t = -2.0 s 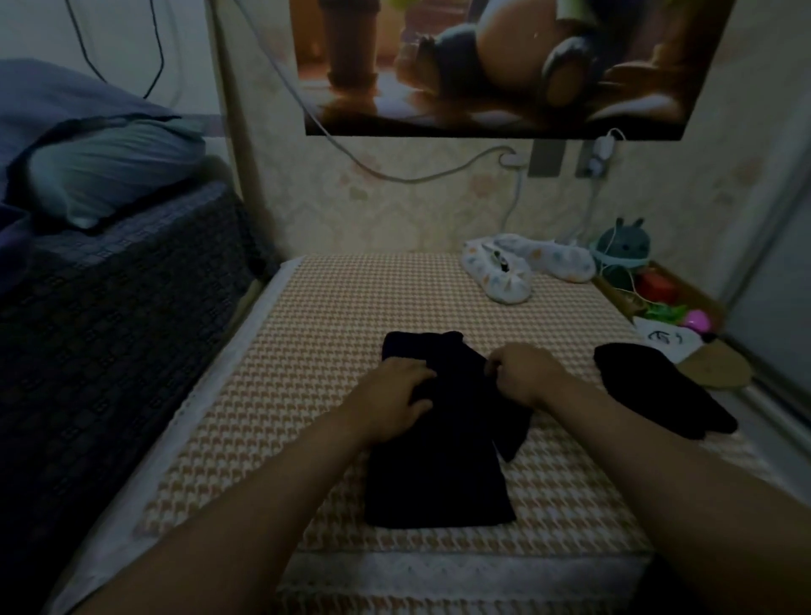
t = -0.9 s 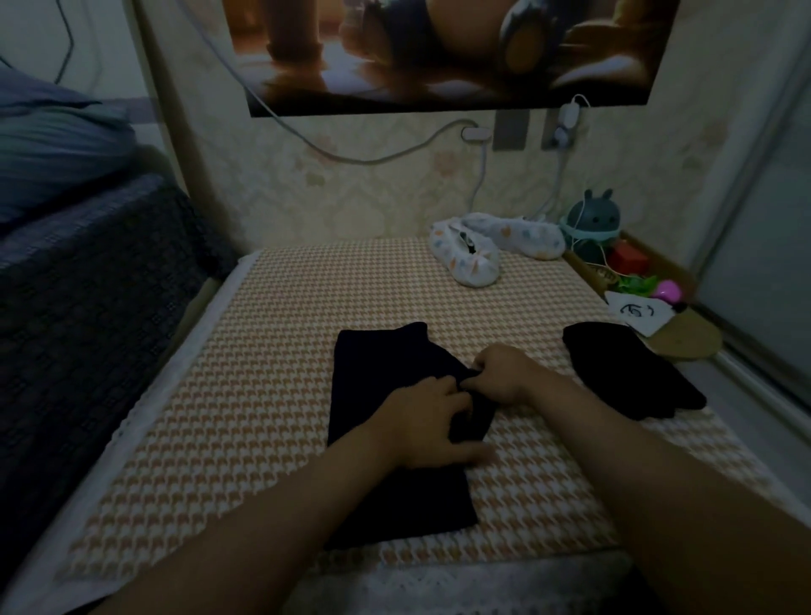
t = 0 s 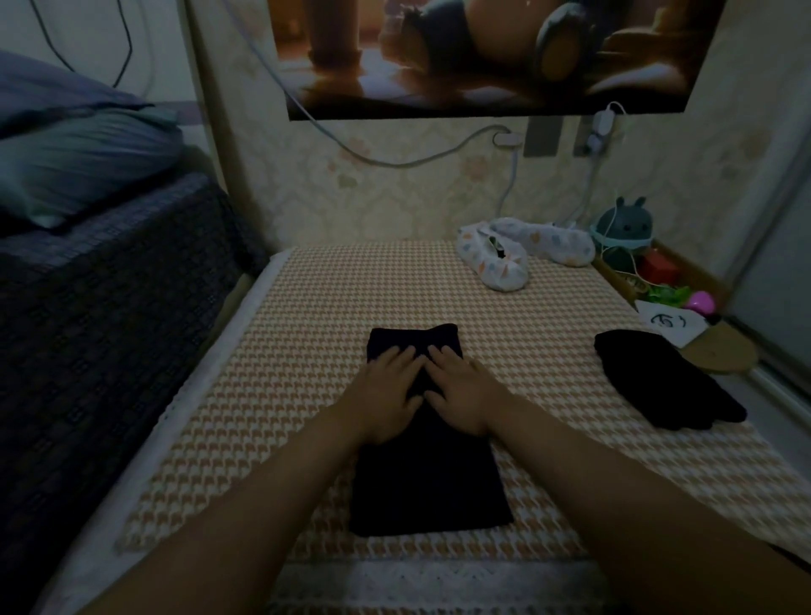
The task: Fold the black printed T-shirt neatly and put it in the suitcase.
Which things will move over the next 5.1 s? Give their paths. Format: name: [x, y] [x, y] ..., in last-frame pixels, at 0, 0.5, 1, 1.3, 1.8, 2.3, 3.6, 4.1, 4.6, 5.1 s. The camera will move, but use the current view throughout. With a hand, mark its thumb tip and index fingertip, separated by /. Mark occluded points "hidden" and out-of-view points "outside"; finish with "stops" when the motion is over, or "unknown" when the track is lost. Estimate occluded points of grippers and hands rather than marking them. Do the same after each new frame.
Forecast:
dark navy-black garment: [426, 429] [420, 428] [418, 433] [416, 406] [420, 375] [414, 375] [419, 375] [410, 379] [430, 421] [549, 392]
left hand: [419, 393]/[415, 357] [424, 476]/[406, 398] [422, 545]/[418, 448] [415, 478]/[418, 428] [436, 398]/[434, 364] [429, 428]/[414, 367] [421, 359]/[414, 338] [392, 355]/[382, 355] [426, 360]/[397, 378] [534, 312]/[521, 325]
right hand: [424, 390]/[424, 351] [415, 460]/[409, 397] [482, 511]/[425, 435] [468, 418]/[467, 438] [461, 359]/[472, 384] [432, 374]/[427, 357] [426, 354]/[424, 332] [417, 367]/[423, 343] [422, 410]/[442, 388] [527, 370]/[513, 353]

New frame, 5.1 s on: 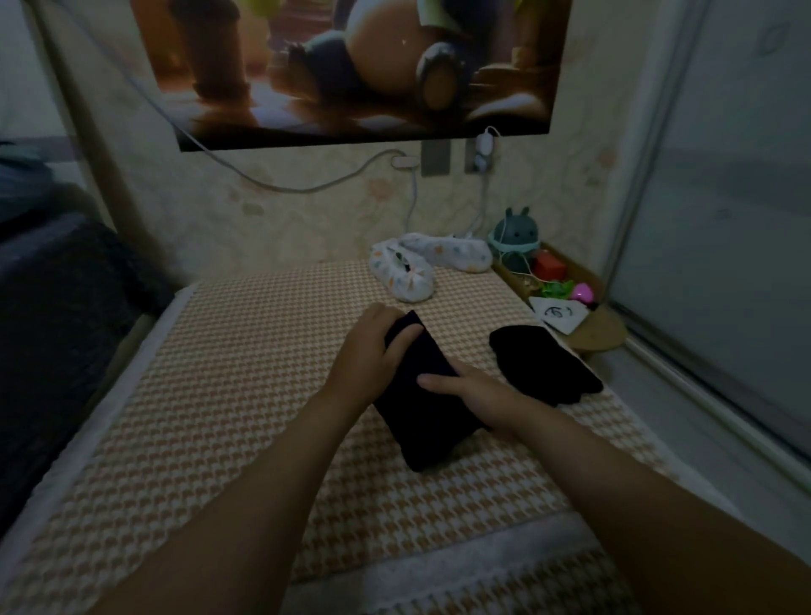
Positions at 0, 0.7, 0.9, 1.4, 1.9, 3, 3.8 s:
dark navy-black garment: [423, 393] [490, 391] stops
left hand: [416, 322]/[407, 335] [483, 357]/[482, 339] [493, 352]/[487, 340] [510, 365]/[491, 339] outside outside outside
right hand: [411, 376]/[405, 361] [496, 366]/[493, 346] [498, 370]/[494, 347] [523, 374]/[533, 347] outside outside outside

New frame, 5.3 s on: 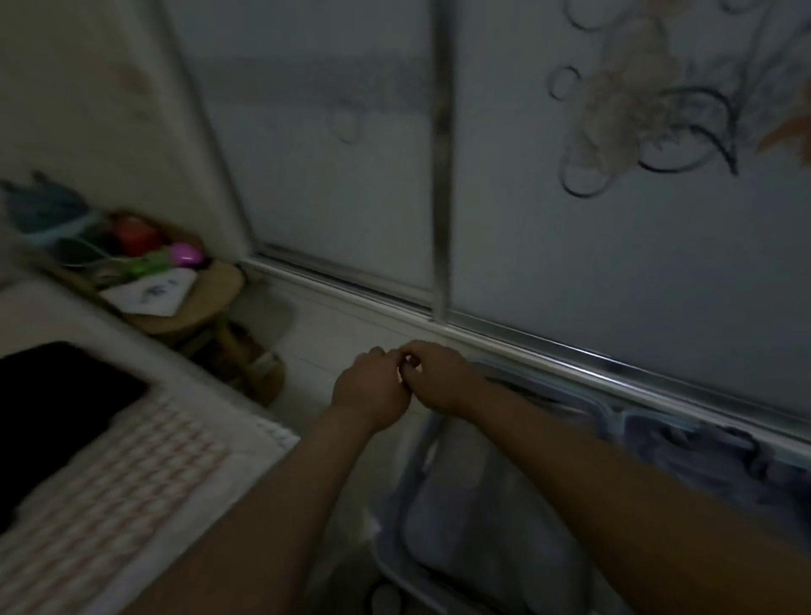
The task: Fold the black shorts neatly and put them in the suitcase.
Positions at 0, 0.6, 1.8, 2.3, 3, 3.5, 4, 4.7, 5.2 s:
dark navy-black garment: [10, 463] [10, 463] [10, 463] [10, 463] [10, 463] [10, 463] [10, 463] [10, 463] outside
folded black garment: [70, 396] [53, 395] [126, 368] [502, 366] [658, 484] [651, 469] [649, 470] [658, 447] [658, 447]
left hand: [406, 377]/[403, 360] outside [3, 350]/[11, 280] [493, 343]/[499, 320] [635, 491]/[619, 428] [631, 478]/[619, 429] [621, 474]/[615, 430] [260, 359]/[255, 349] outside
right hand: [405, 367]/[397, 362] outside/[24, 360] [46, 388]/[70, 341] [479, 353]/[489, 291] [667, 462]/[688, 447] [624, 497]/[633, 462] [624, 471]/[627, 446] [264, 364]/[255, 363] outside

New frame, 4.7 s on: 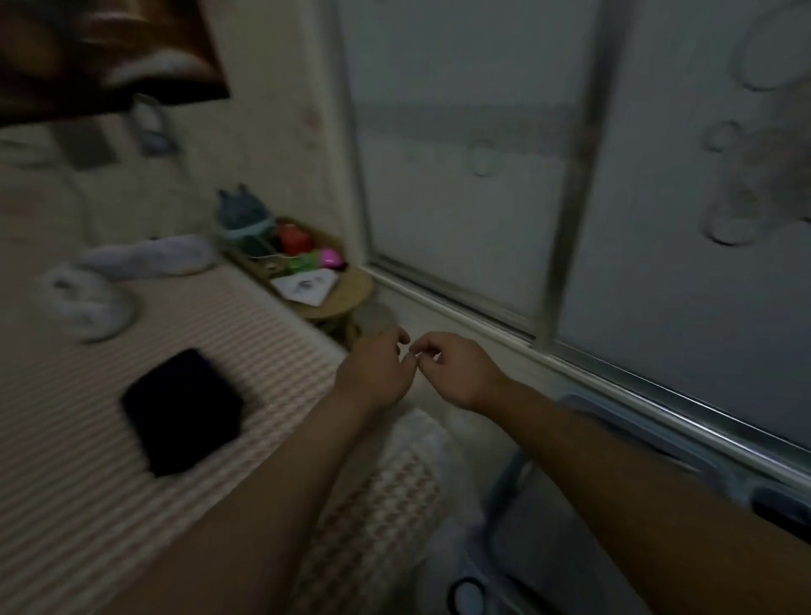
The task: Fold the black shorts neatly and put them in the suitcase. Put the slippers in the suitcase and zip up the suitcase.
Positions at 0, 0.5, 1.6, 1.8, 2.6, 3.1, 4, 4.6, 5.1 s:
dark navy-black garment: [184, 411] [164, 419] [400, 361] [577, 366] outside outside outside outside outside
left hand: [414, 349]/[408, 342] [155, 386]/[131, 383] [420, 338]/[411, 330] [559, 356]/[558, 337] [804, 559]/[798, 520] [799, 596]/[807, 553] [793, 590]/[799, 546] [618, 382]/[609, 381] [198, 296]/[193, 289]
right hand: [419, 354]/[408, 352] [161, 394]/[187, 362] [419, 358]/[406, 316] [571, 371]/[534, 318] outside outside outside [647, 396]/[634, 385] [216, 306]/[216, 297]

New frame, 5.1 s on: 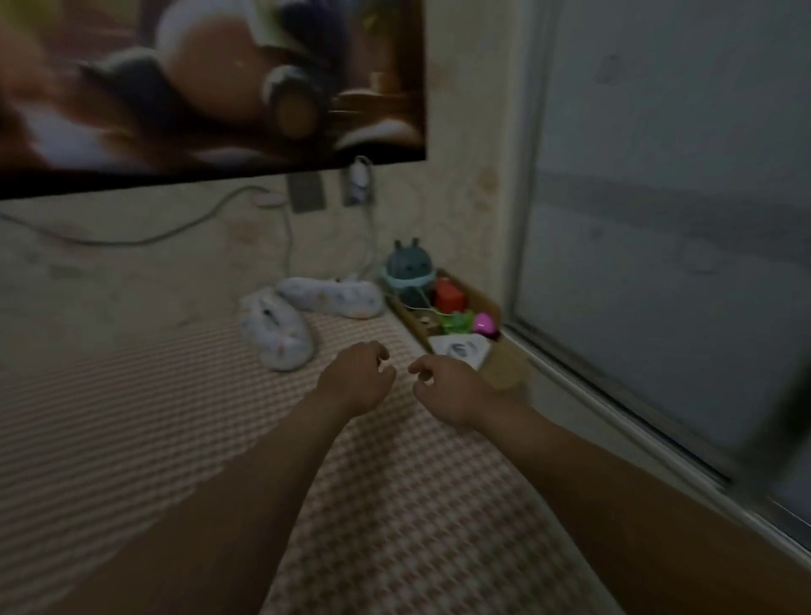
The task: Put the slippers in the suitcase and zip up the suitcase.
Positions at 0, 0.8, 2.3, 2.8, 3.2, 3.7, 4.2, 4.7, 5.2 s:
slipper in white patterned cover: [276, 330] [269, 322] [331, 476] [450, 490] [774, 587] outside outside outside outside
slipper in white patterned cover: [332, 297] [319, 293] [407, 481] [580, 578] outside outside outside outside hidden
left hand: [395, 365]/[386, 352] [302, 319]/[289, 324] [314, 498]/[303, 493] [433, 496]/[422, 497] outside/[787, 589] outside outside outside outside
right hand: [413, 381]/[408, 367] [335, 303]/[336, 301] [397, 456]/[413, 412] [583, 519]/[574, 454] outside outside outside outside outside

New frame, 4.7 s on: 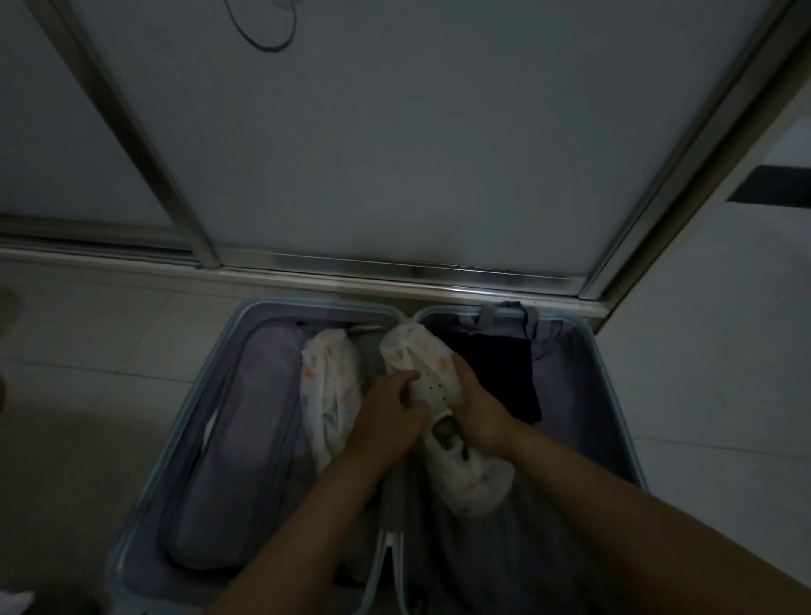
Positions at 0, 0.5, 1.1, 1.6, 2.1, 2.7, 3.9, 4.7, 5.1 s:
slipper in white patterned cover: [333, 406] [333, 406] [333, 406] [333, 406] [333, 406] [343, 417] [409, 393] [488, 464] [484, 479]
slipper in white patterned cover: [444, 416] [495, 452] [505, 459] [501, 515] [519, 565] [510, 563] stops
left hand: [422, 401]/[419, 369] [520, 442]/[502, 412] [514, 479]/[497, 447] [481, 487]/[497, 461] [500, 511]/[482, 495] [346, 422]/[336, 409] [393, 425]/[390, 364] [471, 491]/[469, 449] [471, 481]/[475, 457]
right hand: [447, 399]/[460, 356] [499, 450]/[508, 432] [487, 424]/[461, 405] [521, 492]/[502, 445] [520, 531]/[500, 499] [340, 408]/[340, 376] [432, 425]/[403, 350] [502, 501]/[499, 435] [491, 484]/[481, 449]

